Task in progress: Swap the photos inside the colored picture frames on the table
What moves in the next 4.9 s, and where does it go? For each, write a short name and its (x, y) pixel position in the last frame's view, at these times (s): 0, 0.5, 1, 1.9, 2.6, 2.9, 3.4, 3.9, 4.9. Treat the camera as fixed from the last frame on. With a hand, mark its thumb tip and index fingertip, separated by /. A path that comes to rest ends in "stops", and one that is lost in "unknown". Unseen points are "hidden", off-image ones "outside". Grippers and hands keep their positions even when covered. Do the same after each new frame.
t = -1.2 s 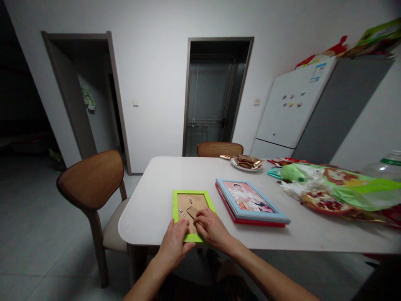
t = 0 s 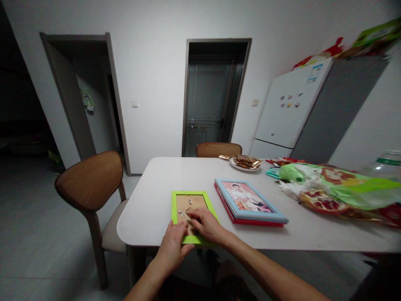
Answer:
green picture frame: (192, 216) (192, 217) (192, 218) (190, 217) (195, 218) (195, 218) (193, 217) (192, 196) (251, 193)
brown backing board with stand: (192, 214) (192, 214) (192, 214) (192, 214) (192, 214) (192, 214) (193, 216) (192, 196) hidden
light blue picture frame: (247, 199) (247, 199) (247, 199) (247, 199) (247, 199) (247, 199) (247, 199) (247, 199) (250, 209)
red picture frame: (247, 217) (247, 217) (247, 217) (247, 217) (247, 217) (247, 217) (247, 217) (247, 217) (256, 216)
left hand: (190, 246)/(192, 227) (190, 248)/(192, 231) (190, 248)/(191, 229) (190, 249)/(190, 229) (193, 253)/(194, 235) (200, 253)/(201, 231) (203, 252)/(202, 229) (196, 217)/(193, 210) (240, 213)/(230, 199)
right hand: (191, 219)/(186, 217) (185, 216)/(179, 216) (188, 212)/(181, 208) (188, 197)/(190, 198) (190, 196)/(192, 196) (189, 197)/(192, 198) (189, 197)/(191, 197) (206, 194)/(201, 197) (267, 193)/(264, 193)

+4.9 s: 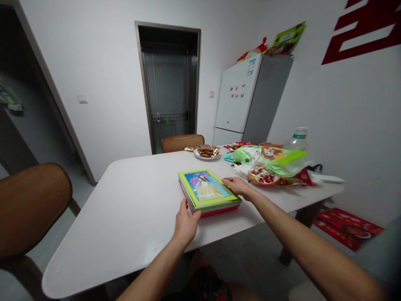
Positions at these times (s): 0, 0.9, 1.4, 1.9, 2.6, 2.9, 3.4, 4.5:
green picture frame: (207, 187) (145, 183) (118, 191) (118, 191) (138, 188) (137, 198) (156, 236) (157, 246)
brown backing board with stand: hidden hidden hidden hidden hidden hidden (153, 235) (155, 244)
photo of a woman in a pale dress: (206, 186) (145, 183) (121, 190) (121, 190) (138, 187) (137, 197) hidden hidden
light blue picture frame: (209, 202) (150, 199) hidden hidden hidden (139, 188) stops
red picture frame: (213, 211) (147, 205) (100, 236) stops
left hand: (199, 211)/(189, 197) (135, 209)/(134, 197) (135, 187)/(124, 164) (127, 184)/(135, 186) (131, 199)/(140, 212) (135, 207)/(138, 207) (160, 276)/(163, 244) outside/(148, 259)
right hand: (222, 183)/(220, 183) (166, 183)/(165, 183) (137, 190)/(144, 159) (145, 185)/(140, 181) (149, 202)/(145, 190) (149, 216)/(144, 209) (183, 208)/(180, 194) (177, 232)/(172, 223)

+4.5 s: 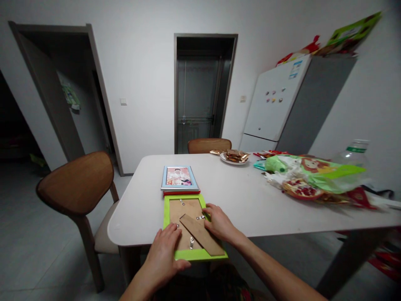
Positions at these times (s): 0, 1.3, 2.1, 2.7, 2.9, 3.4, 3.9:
brown backing board with stand: (190, 223) (186, 218) (186, 218) (186, 218) (186, 218) (189, 218) (152, 214)
left hand: (187, 266)/(184, 234) (185, 258)/(184, 233) (185, 256)/(184, 237) (184, 255)/(184, 236) (185, 254)/(184, 237) (183, 242)/(181, 227) (143, 217)/(139, 210)
right hand: (207, 220)/(201, 212) (182, 200)/(182, 200) (176, 216)/(175, 214) (195, 241)/(189, 235) (191, 234)/(189, 235) (196, 222)/(189, 211) (194, 212)/(193, 201)

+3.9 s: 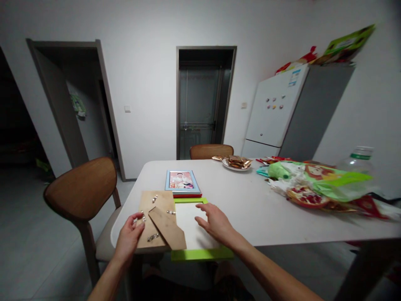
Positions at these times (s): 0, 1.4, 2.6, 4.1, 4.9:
brown backing board with stand: (156, 220) (142, 227) stops
photo of a woman in a pale dress: hidden (165, 224) (166, 224) (200, 226) (195, 228)
left hand: (147, 223)/(143, 215) (152, 233)/(151, 217) (165, 243)/(175, 228) (191, 256)/(192, 239) (173, 262)/(175, 236)
right hand: (197, 218)/(196, 207) (219, 220)/(216, 207) (204, 221)/(200, 210) (209, 212)/(202, 213) (200, 218)/(200, 204)

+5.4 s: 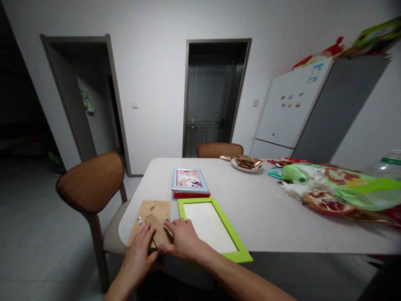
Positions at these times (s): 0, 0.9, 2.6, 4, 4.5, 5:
brown backing board with stand: (152, 223) (205, 225) (202, 222) stops
left hand: (151, 251)/(154, 229) (202, 253)/(202, 236) (206, 263)/(199, 234) (203, 260)/(199, 238) (203, 252)/(196, 234) (206, 252)/(199, 234)
right hand: (160, 246)/(165, 225) (225, 242)/(212, 228) unknown

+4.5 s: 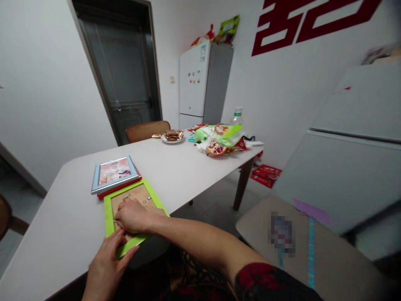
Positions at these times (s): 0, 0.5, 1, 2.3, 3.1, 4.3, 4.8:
green picture frame: (133, 214) (133, 212) (134, 217) (152, 185) (172, 177) stops
photo of a woman in a pale dress: hidden hidden hidden (151, 183) (169, 174) stops
light blue picture frame: (115, 172) (115, 172) (115, 172) (115, 172) (115, 172) (131, 216) (134, 222)
left hand: (134, 244)/(126, 231) (135, 243)/(129, 229) (133, 249)/(129, 243) (140, 196)/(129, 187) (160, 191)/(151, 180) (127, 261)/(136, 234) (138, 259)/(147, 233)
right hand: (120, 221)/(121, 219) (120, 208)/(122, 207) (122, 202)/(125, 200) (169, 183)/(166, 177) (169, 164)/(169, 161) (140, 191)/(128, 197) (147, 204)/(143, 194)

